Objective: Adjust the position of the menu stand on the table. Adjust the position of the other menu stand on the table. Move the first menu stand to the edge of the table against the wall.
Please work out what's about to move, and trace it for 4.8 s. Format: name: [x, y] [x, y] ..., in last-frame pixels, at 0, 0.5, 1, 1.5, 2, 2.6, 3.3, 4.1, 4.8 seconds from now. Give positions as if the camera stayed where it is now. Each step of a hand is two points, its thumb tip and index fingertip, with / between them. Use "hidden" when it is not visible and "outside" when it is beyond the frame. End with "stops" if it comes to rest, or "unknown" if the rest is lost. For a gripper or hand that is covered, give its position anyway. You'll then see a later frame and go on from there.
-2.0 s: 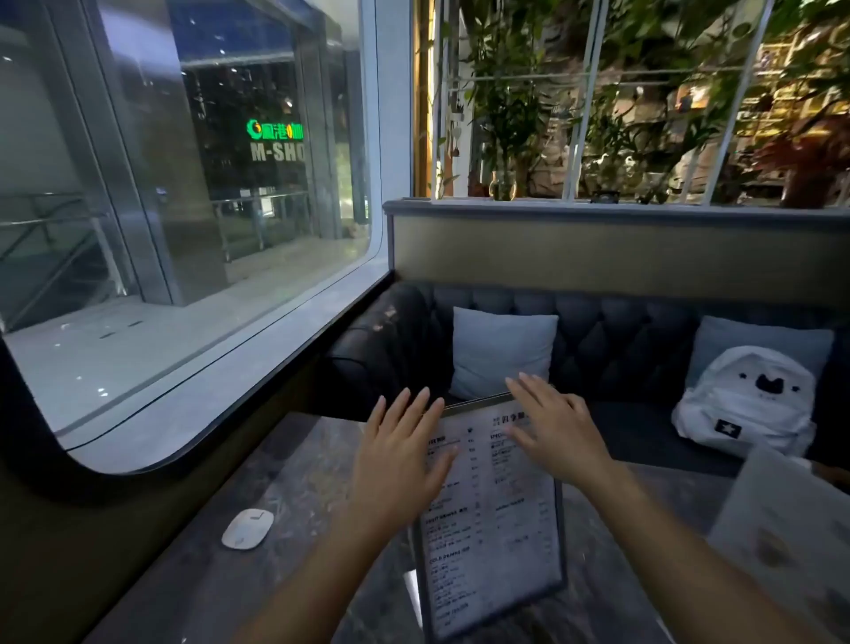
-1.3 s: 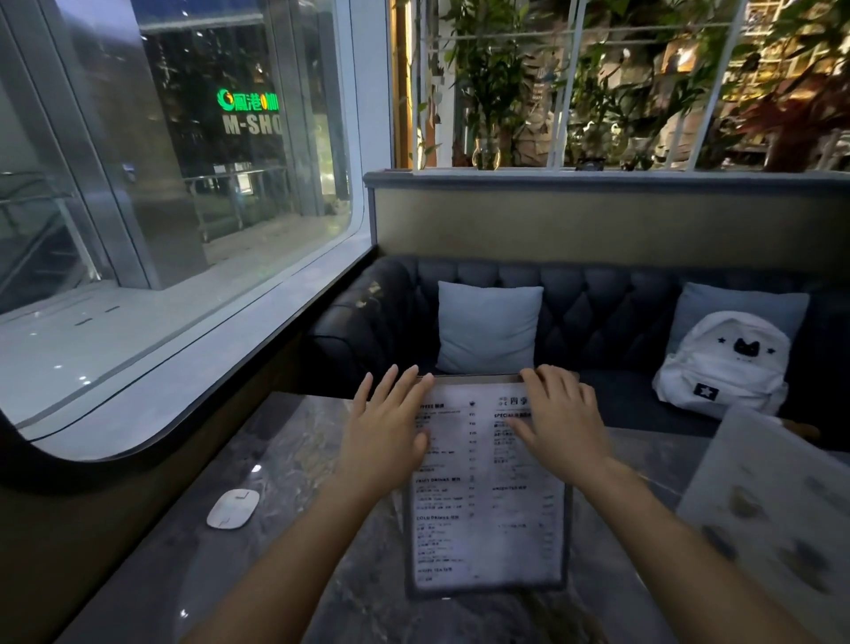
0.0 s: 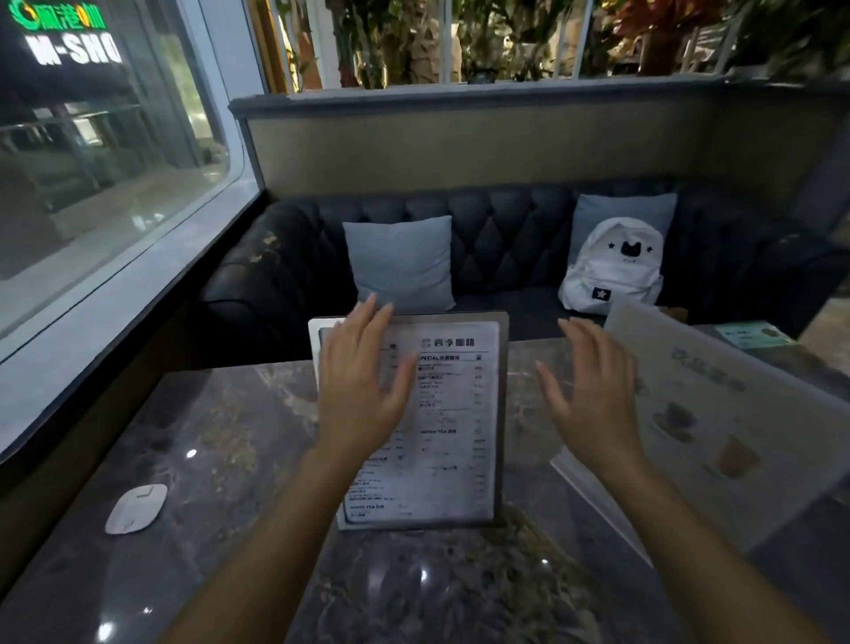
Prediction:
gray-framed text menu stand: [416, 425] [416, 425] [416, 425] [416, 425] [416, 425] [416, 425] [416, 425] [410, 420] [302, 524]
clear acrylic picture menu stand: [704, 436] [691, 457] [689, 451] [677, 455] [676, 461] [634, 473] stops
left hand: [411, 352]/[386, 304] [670, 360]/[686, 290] [665, 369]/[680, 310] [643, 362]/[692, 333] [650, 374]/[686, 336] [585, 371]/[589, 330] [334, 432]/[308, 397] [327, 418]/[342, 432] [180, 552]/[210, 560]
right hand: [539, 365]/[560, 322] [720, 381]/[758, 335] [716, 377]/[753, 356] [703, 381]/[747, 360] [706, 386]/[748, 357] [621, 387]/[637, 339] [476, 420]/[509, 377] [488, 403]/[482, 414] [395, 466]/[389, 482]

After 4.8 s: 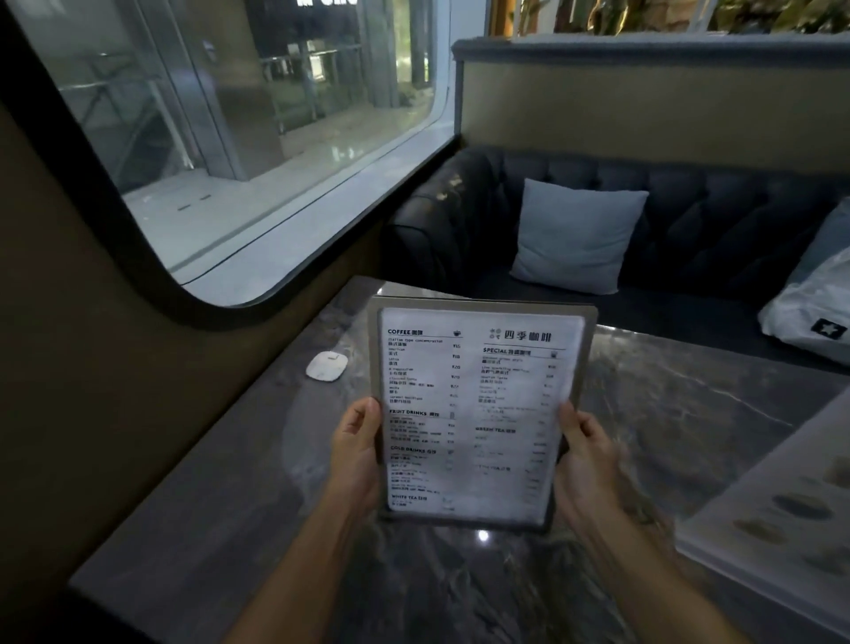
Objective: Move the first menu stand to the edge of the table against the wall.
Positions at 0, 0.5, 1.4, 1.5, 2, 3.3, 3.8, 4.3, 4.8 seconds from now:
gray-framed text menu stand: [474, 414] [460, 425] [251, 423] [212, 428] [106, 471] [131, 467] [109, 451] [78, 445] [61, 458]
left hand: [376, 399]/[394, 413] [364, 442]/[371, 429] [165, 493]/[158, 481] [124, 510]/[117, 497] [11, 579]/[10, 562] outside/[142, 637] outside/[127, 641] [106, 635]/[102, 634] [123, 611]/[103, 604]
right hand: [557, 404]/[548, 415] [548, 441]/[547, 423] [362, 403]/[354, 395] [328, 401]/[318, 394] [240, 418]/[229, 410] [282, 465]/[289, 461] [261, 445]/[267, 448] [242, 442]/[249, 445] [284, 470]/[294, 445]

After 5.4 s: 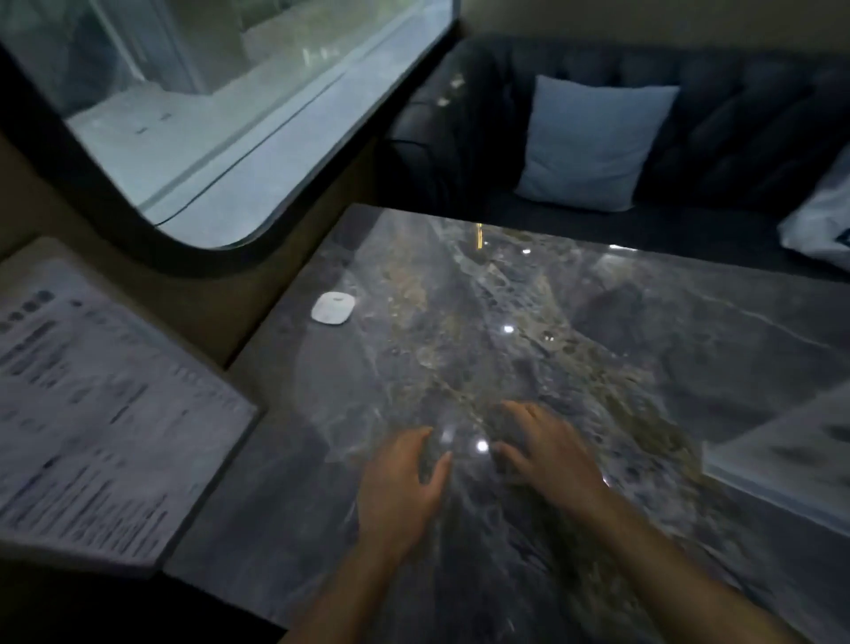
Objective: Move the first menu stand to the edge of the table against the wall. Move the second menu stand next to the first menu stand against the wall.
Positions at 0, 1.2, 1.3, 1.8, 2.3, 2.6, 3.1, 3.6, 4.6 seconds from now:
clear acrylic picture menu stand: [804, 458] outside outside [820, 359] [469, 270] [353, 257] [267, 249] [226, 247] [181, 244]
left hand: [448, 453]/[432, 430] [808, 416]/[844, 407] [800, 413]/[836, 405] [657, 352]/[672, 351] [382, 312]/[397, 311] [289, 312]/[295, 319] [221, 317]/[233, 313] [172, 269]/[161, 272] [96, 236]/[75, 229]
right hand: [494, 442]/[498, 400] outside outside outside [520, 275]/[544, 274] [413, 253]/[432, 252] [324, 236]/[339, 235] [290, 229]/[304, 232] [242, 243]/[261, 227]

